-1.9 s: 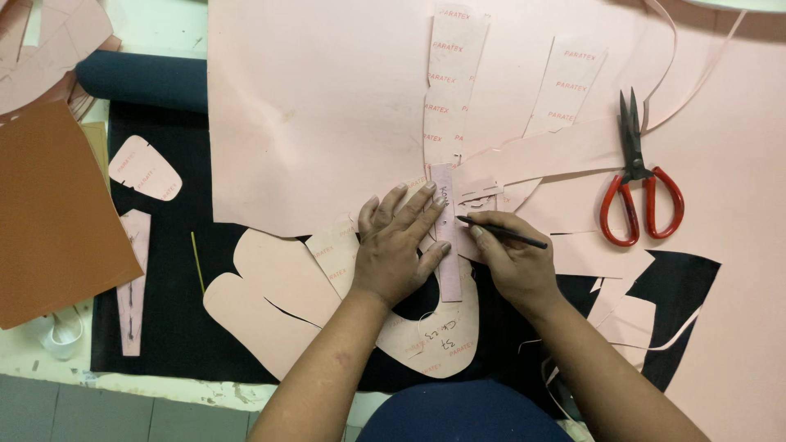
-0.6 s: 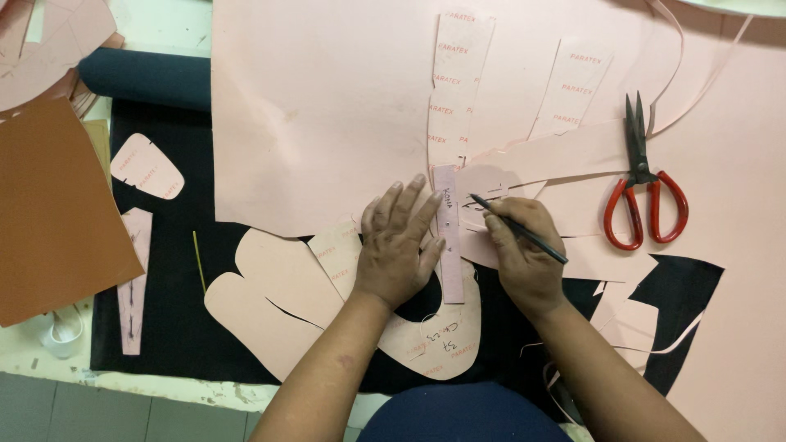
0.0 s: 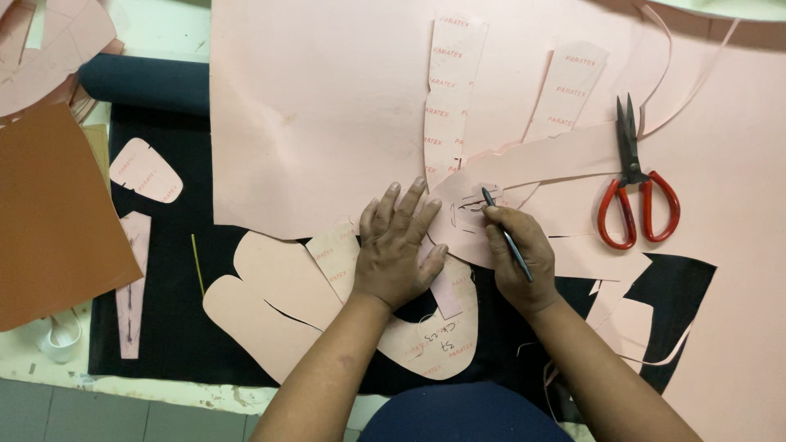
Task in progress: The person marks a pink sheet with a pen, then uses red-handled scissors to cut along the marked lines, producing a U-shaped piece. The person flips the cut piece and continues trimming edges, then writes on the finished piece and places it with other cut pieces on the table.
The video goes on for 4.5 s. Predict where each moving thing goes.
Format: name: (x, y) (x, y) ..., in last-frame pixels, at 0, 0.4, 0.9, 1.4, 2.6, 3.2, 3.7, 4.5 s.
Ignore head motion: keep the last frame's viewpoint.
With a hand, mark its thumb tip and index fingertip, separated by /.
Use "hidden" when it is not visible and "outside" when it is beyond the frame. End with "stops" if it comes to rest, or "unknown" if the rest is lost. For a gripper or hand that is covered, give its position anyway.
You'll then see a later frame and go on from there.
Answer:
black pen: (506, 233) (552, 244) (551, 274) (525, 267) (534, 272) (542, 268) (547, 270) (550, 273)
U-shaped pink piece with pen marks: (473, 203) (469, 191) (482, 222) (455, 218) (462, 223) (470, 219) (475, 220) (476, 223)
narrow lilac template strip: (445, 287) (440, 274) (459, 309) (434, 307) (444, 311) (451, 308) (456, 310) (458, 313)
left hand: (443, 249)/(433, 204) (438, 239)/(428, 190) (456, 269)/(448, 216) (433, 266)/(423, 214) (443, 273)/(431, 220) (450, 269)/(437, 218) (454, 270)/(441, 218) (455, 273)/(444, 221)
right hand: (490, 229)/(490, 211) (518, 255)/(546, 223) (528, 274)/(555, 248) (502, 269)/(526, 242) (512, 275)/(535, 247) (518, 272)/(542, 245) (524, 273)/(546, 246) (526, 276)/(550, 249)

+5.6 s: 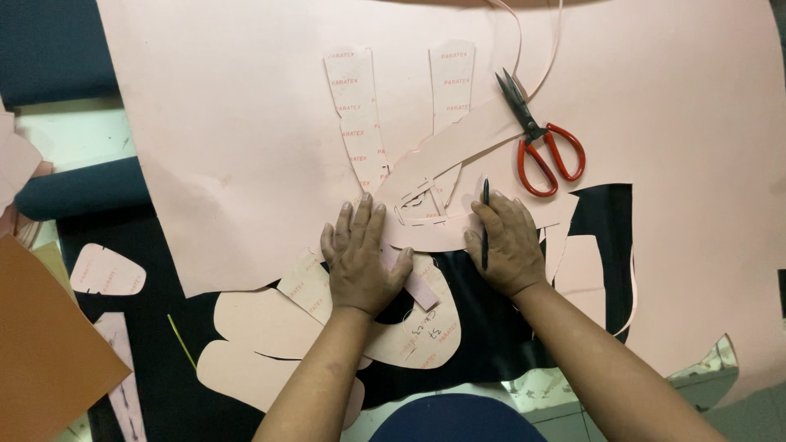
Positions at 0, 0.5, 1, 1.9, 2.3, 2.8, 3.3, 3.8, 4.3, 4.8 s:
black pen: (485, 225) (490, 221) (526, 255) hidden hidden hidden hidden hidden hidden hidden
U-shaped pink piece with pen marks: (409, 203) (413, 207) (372, 229) (422, 332) (427, 343) (447, 357) (445, 353) (449, 336) (423, 320) (422, 314)
narrow lilac template strip: (418, 286) (407, 304) stops
left hand: (407, 253)/(379, 209) (401, 242)/(378, 207) (334, 256)/(337, 248) (387, 334)/(404, 314) (386, 340)/(399, 317) (422, 353)/(423, 335) (408, 341)/(405, 319) (403, 334)/(408, 315) (376, 321)/(378, 295) (371, 315)/(373, 289)
right hand: (468, 234)/(477, 202) (474, 235)/(486, 201) (509, 264)/(522, 227) (474, 306)/(459, 293) (482, 311)/(469, 299) (478, 338)/(466, 338) (489, 322)/(473, 322) (506, 300)/(486, 293) outside outside

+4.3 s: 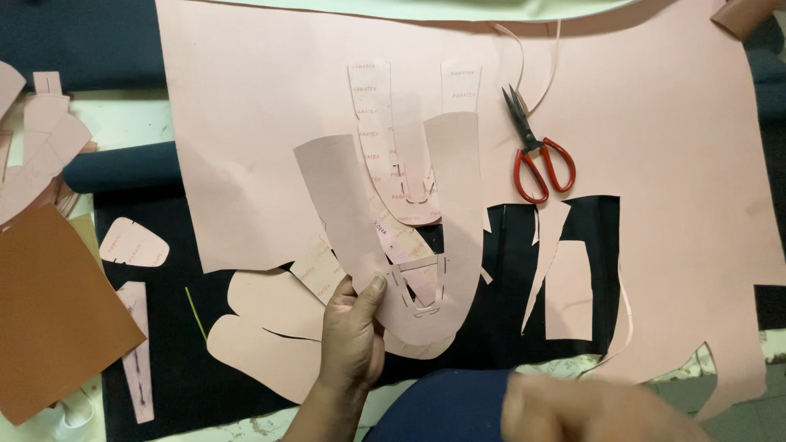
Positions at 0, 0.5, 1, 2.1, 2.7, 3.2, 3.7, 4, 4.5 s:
U-shaped pink piece with pen marks: (418, 282) (417, 277) (400, 269) (397, 286) (399, 280) (405, 283) (401, 286) (397, 292) (401, 227)
left hand: (377, 279)/(379, 259) (372, 273)/(376, 253) (372, 263)/(373, 247) (385, 283)/(364, 257) (389, 282)/(365, 254) (391, 283)/(369, 255) (389, 287)/(368, 262) (388, 296)/(374, 270) (384, 311)/(370, 275)
right hand: (564, 435)/(548, 436) outside (492, 266)/(501, 248) (496, 256)/(511, 226) (499, 255)/(513, 224) (504, 261)/(519, 228) (500, 257)/(512, 231) (481, 263)/(493, 240) (501, 268)/(487, 271)

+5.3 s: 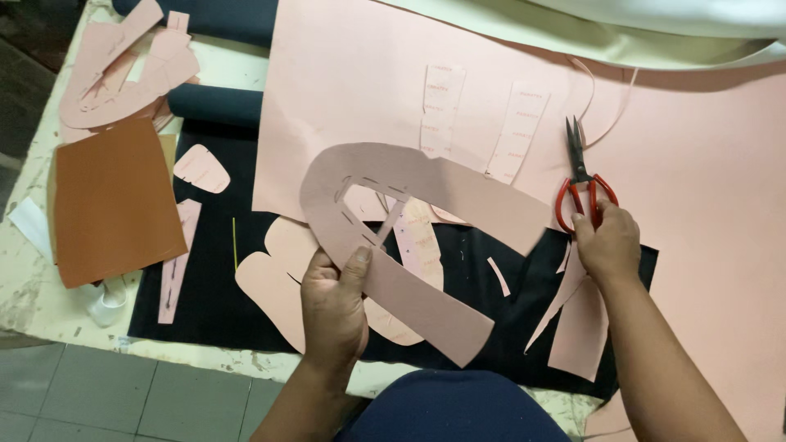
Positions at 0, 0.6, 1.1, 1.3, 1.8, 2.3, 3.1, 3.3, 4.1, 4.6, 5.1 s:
red-handled scissors: (581, 180) (583, 212) (462, 280) (459, 278) (457, 277) (455, 275) (454, 275) (454, 275) (454, 284) (468, 256) (476, 258)
U-shaped pink piece with pen marks: (366, 211) (370, 187) (416, 196) (427, 200) (426, 204) (426, 205) (424, 207) (424, 207) (420, 219) (416, 233) (419, 246)
left hand: (360, 250)/(367, 243) (356, 227)/(360, 211) (399, 243)/(399, 221) (410, 248)/(412, 225) (412, 253)/(414, 232) (411, 254)/(413, 231) (411, 254)/(413, 231) (412, 253)/(413, 231) (382, 239)/(382, 216) (412, 268)/(409, 251) (394, 266)/(394, 245)
right hand: (574, 210)/(598, 195) (557, 264)/(562, 230) (487, 300)/(457, 283) (472, 306)/(458, 280) (466, 305)/(455, 281) (464, 304)/(452, 281) (468, 305)/(456, 285) (472, 307)/(459, 283) (463, 310)/(455, 302) (492, 309)/(471, 317) (498, 314)/(479, 317)

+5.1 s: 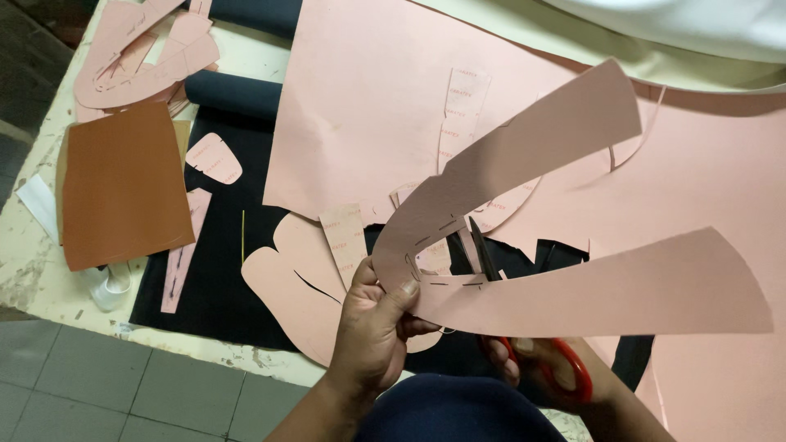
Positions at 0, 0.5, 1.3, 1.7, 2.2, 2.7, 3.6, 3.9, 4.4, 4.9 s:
red-handled scissors: (491, 273) (492, 272) (529, 348) (530, 348) (534, 349) (523, 352) (521, 351) (522, 352) (477, 301) (482, 307)
U-shaped pink piece with pen marks: (436, 258) (438, 258) (437, 261) (437, 259) (439, 261) (440, 266) (440, 267) (440, 266) (440, 286) (449, 303)
left hand: (409, 278)/(410, 255) (410, 285)/(409, 264) (408, 286)/(407, 265) (408, 287)/(409, 265) (411, 286)/(414, 267) (416, 294)/(413, 271) (416, 293)/(413, 269) (418, 294)/(413, 268) (398, 267)/(407, 251) (416, 274)/(424, 250)
right hand: (515, 336)/(493, 335) (509, 338)/(494, 333) (506, 338)/(515, 363) (509, 330)/(511, 349) (510, 350)/(508, 352) (512, 329)/(499, 335) (509, 330)/(498, 337) (515, 326)/(502, 344) (510, 350)/(503, 362) (496, 345)/(482, 331)

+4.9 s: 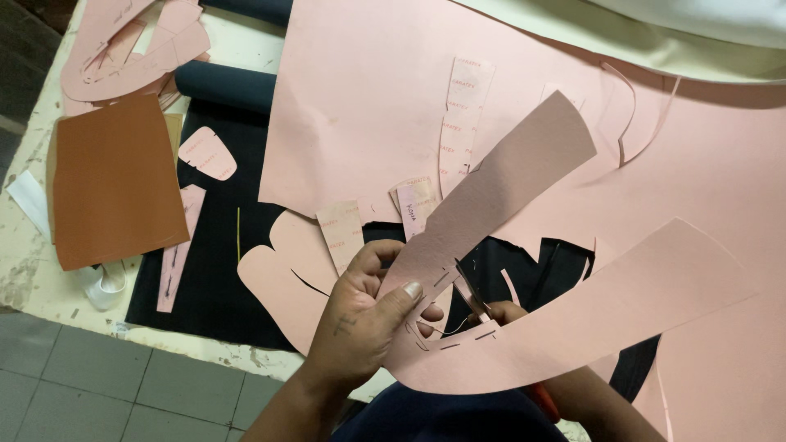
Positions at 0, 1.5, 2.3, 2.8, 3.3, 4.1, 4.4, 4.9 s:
red-handled scissors: (483, 309) (482, 308) (479, 303) (489, 272) (540, 318) (507, 343) (487, 292) (474, 267)
U-shaped pink piece with pen marks: (448, 313) (454, 318) (453, 316) (434, 255) (340, 205) (364, 215) (399, 218) (413, 219)
left hand: (414, 283)/(423, 256) (422, 285)/(430, 260) (419, 283)/(427, 259) (436, 293)/(443, 275) (293, 203)/(314, 194) (334, 235)/(352, 210) (358, 233)/(382, 210) (374, 230)/(402, 215)
right hand: (497, 349)/(483, 333) (490, 337)/(479, 316) (489, 330)/(479, 307) (500, 325)/(482, 305) (547, 336)/(540, 329) (518, 368)/(524, 372) (496, 318)/(494, 325) (481, 296)/(484, 305)

